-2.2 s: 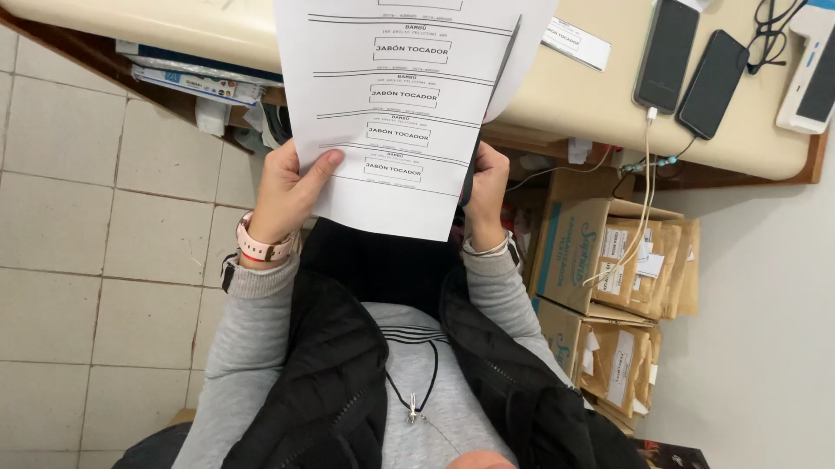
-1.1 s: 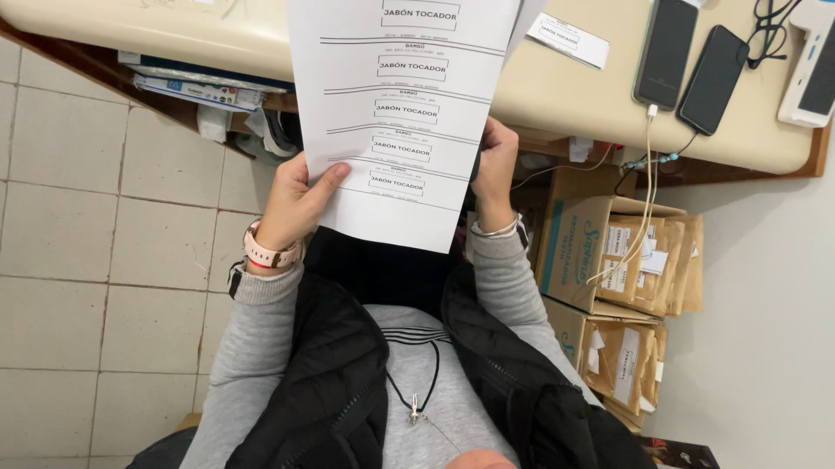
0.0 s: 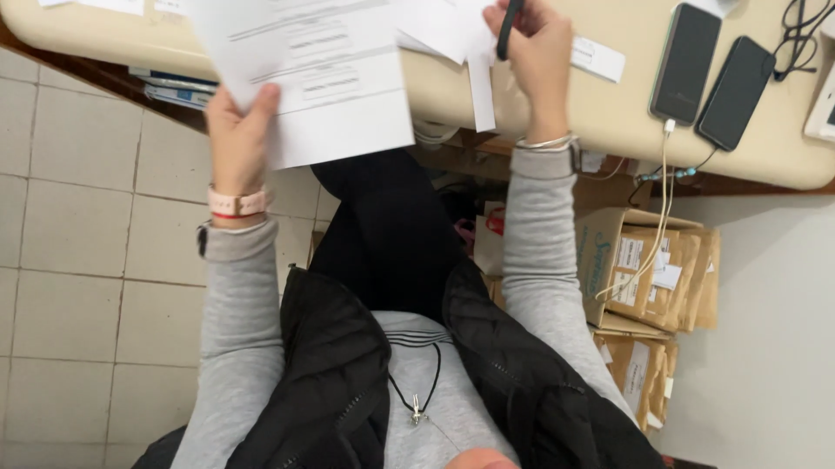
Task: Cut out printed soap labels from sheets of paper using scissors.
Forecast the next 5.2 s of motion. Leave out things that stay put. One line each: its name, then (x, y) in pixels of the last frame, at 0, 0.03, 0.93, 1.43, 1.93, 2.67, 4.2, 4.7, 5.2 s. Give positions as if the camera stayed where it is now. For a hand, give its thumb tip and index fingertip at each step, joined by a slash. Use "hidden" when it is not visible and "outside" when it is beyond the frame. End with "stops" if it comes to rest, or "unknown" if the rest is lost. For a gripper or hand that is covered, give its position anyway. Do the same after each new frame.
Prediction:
printed soap label sheet: (313, 46) (301, 47) (221, 22) (227, 29) (225, 38) (387, 181) (328, 93) stops
red and black scissors: (509, 20) (513, 20) hidden hidden hidden (530, 58) (431, 182) (433, 179) (435, 172)
narrow white paper strip: (479, 65) (479, 64) (596, 44) (611, 45) (630, 45) stops
left hand: (273, 85)/(271, 69) (264, 87)/(261, 71) (236, 118)/(223, 96) (237, 120)/(224, 100) (233, 125)/(219, 106) (318, 179)/(330, 165) (237, 70)/(237, 81) (241, 71)/(243, 82) (242, 62)/(246, 77)
right hand: (490, 9)/(496, 10) (497, 11)/(503, 10) (529, 19)/(551, 12) unknown

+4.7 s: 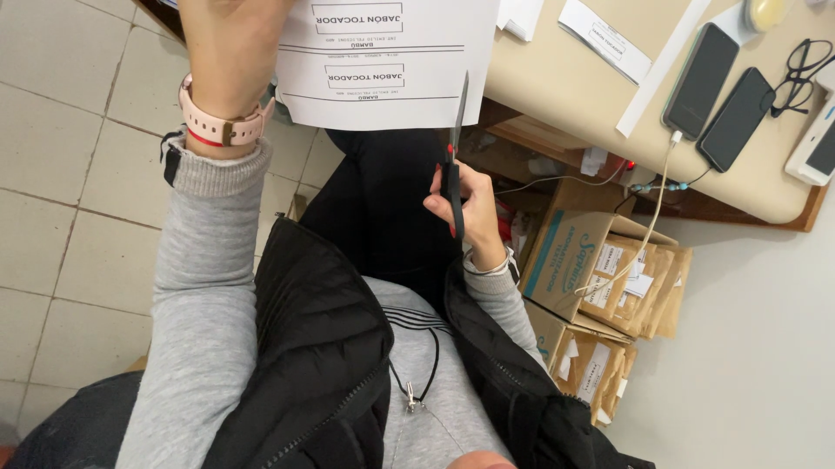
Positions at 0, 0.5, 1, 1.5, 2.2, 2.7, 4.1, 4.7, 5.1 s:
printed soap label sheet: (378, 33) (381, 33) (386, 34) (385, 42) (380, 44) (382, 47) (398, 61) (396, 63) (420, 66)
red and black scissors: (453, 154) (454, 148) (460, 148) (466, 149) (465, 143) (468, 143) (473, 138) (473, 133) (486, 128)
left hand: outside outside outside (340, 6)/outside (333, 5)/outside (338, 12)/(332, 8) (367, 55)/(361, 39) (370, 56)/(369, 39) (392, 79)/(388, 58)
right hand: (426, 201)/(435, 188) (424, 189)/(436, 191) (429, 196)/(438, 191) (431, 196)/(439, 187) (430, 184)/(442, 186) (432, 182)/(441, 183) (441, 174)/(442, 171) (450, 180)/(441, 180) (449, 163)/(449, 148)

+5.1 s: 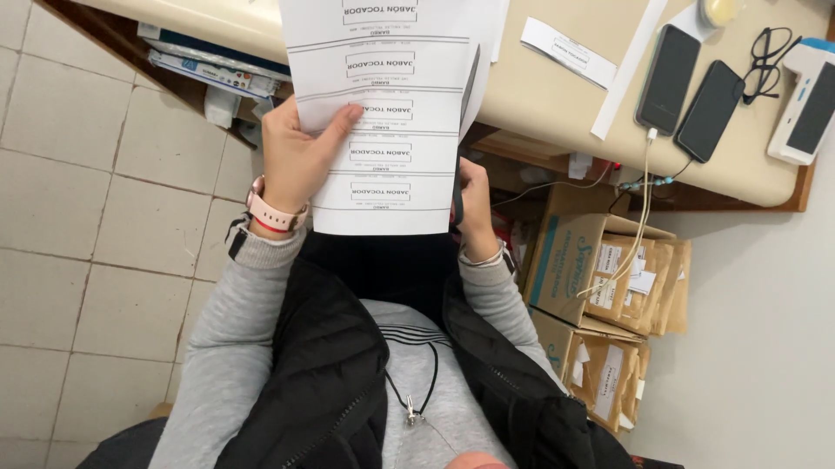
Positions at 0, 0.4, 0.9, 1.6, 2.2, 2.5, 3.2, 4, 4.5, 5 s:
printed soap label sheet: (381, 94) (381, 93) (382, 94) (392, 117) (394, 127) (398, 128) (400, 128) (407, 57) outside outside
red and black scissors: (459, 141) (458, 142) (459, 143) (469, 141) (471, 141) (473, 141) (479, 130) (488, 62) (477, 2) outside
narrow white paper strip: hidden hidden hidden hidden hidden hidden (515, 46) outside outside (453, 46)
left hand: (356, 109)/(351, 91) (354, 112)/(351, 94) (356, 119)/(351, 102) (367, 143)/(364, 124) (370, 155)/(367, 140) (372, 159)/(370, 143) (377, 160)/(373, 145) (379, 94)/(374, 75) (365, 25)/(361, 13) (287, 27)/(283, 18)
right hand: (428, 178)/(427, 164) (426, 180)/(430, 168) (426, 177)/(428, 165) (432, 175)/(435, 164) (435, 172)/(440, 161) (438, 170)/(442, 160) (439, 151)/(442, 137) (454, 86)/(451, 82) (445, 18)/(444, 13) (436, 5)/(439, 6)

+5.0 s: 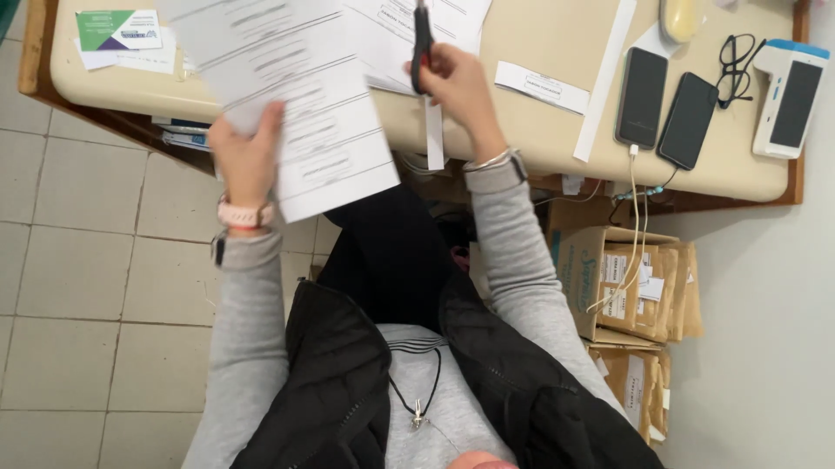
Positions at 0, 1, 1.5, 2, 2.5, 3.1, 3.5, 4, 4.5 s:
printed soap label sheet: (287, 72) (218, 176) (239, 149) (225, 151) (225, 154) (276, 115) (316, 134) (365, 129) (309, 127)
red and black scissors: (421, 20) (482, 55) (482, 55) (482, 55) (482, 55) (462, 39) (472, 46) (497, 150) (508, 168)
narrow white paper strip: (433, 104) (563, 116) (614, 121) (611, 113) (619, 100) (602, 82) stops
left hand: (281, 106)/(276, 98) (234, 215)/(226, 209) (260, 195)/(255, 190) (240, 194)/(234, 190) (243, 197)/(235, 191) (279, 173)/(275, 161) (290, 179)/(289, 164) (252, 223)/(277, 156) (254, 168)/(246, 154)

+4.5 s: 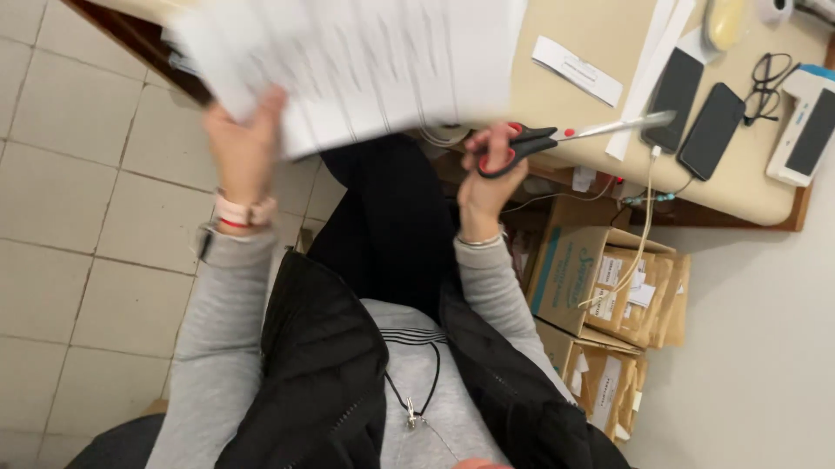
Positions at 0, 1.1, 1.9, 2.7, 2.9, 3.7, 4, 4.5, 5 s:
printed soap label sheet: (346, 59) (311, 37) (320, 39) (319, 42) (319, 41) (319, 44) (315, 44) (320, 44) (345, 67)
red and black scissors: (558, 135) (440, 144) (443, 139) (444, 144) (443, 141) (445, 138) (444, 135) (447, 135) (464, 133)
left hand: (280, 92)/(272, 76) (214, 57)/(207, 51) (221, 68)/(216, 55) (229, 75)/(226, 65) (229, 72)/(222, 62) (227, 72)/(221, 62) (225, 73)/(221, 62) (230, 77)/(225, 62) (265, 90)/(258, 83)
right hand: (489, 129)/(494, 123) (424, 187)/(430, 173) (427, 187)/(435, 171) (428, 192)/(436, 174) (427, 192)/(435, 174) (429, 180)/(439, 178) (429, 176)/(439, 179) (429, 174)/(438, 178) (434, 173)/(441, 169)

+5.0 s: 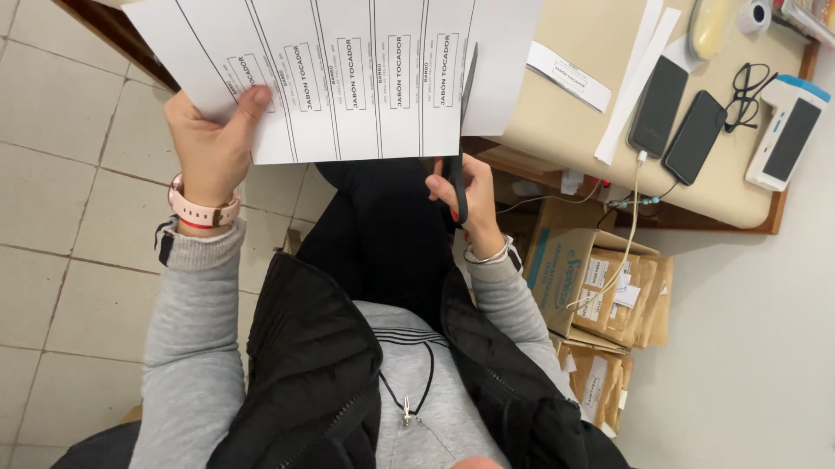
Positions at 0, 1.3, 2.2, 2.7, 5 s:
printed soap label sheet: (346, 72) (337, 76) (349, 103) (348, 78) (261, 17)
red and black scissors: (461, 138) (461, 140) (474, 137) (469, 114) outside
wide white paper offcut: (505, 59) (509, 59) (517, 85) (507, 60) hidden
left hand: (266, 90)/(259, 83) (265, 91)/(260, 85) (288, 109)/(284, 97) (286, 86)/(283, 73) (217, 64)/(209, 53)
right hand: (428, 178)/(434, 174) (427, 169)/(430, 174) (439, 165)/(440, 153) (441, 143)/(437, 137) unknown

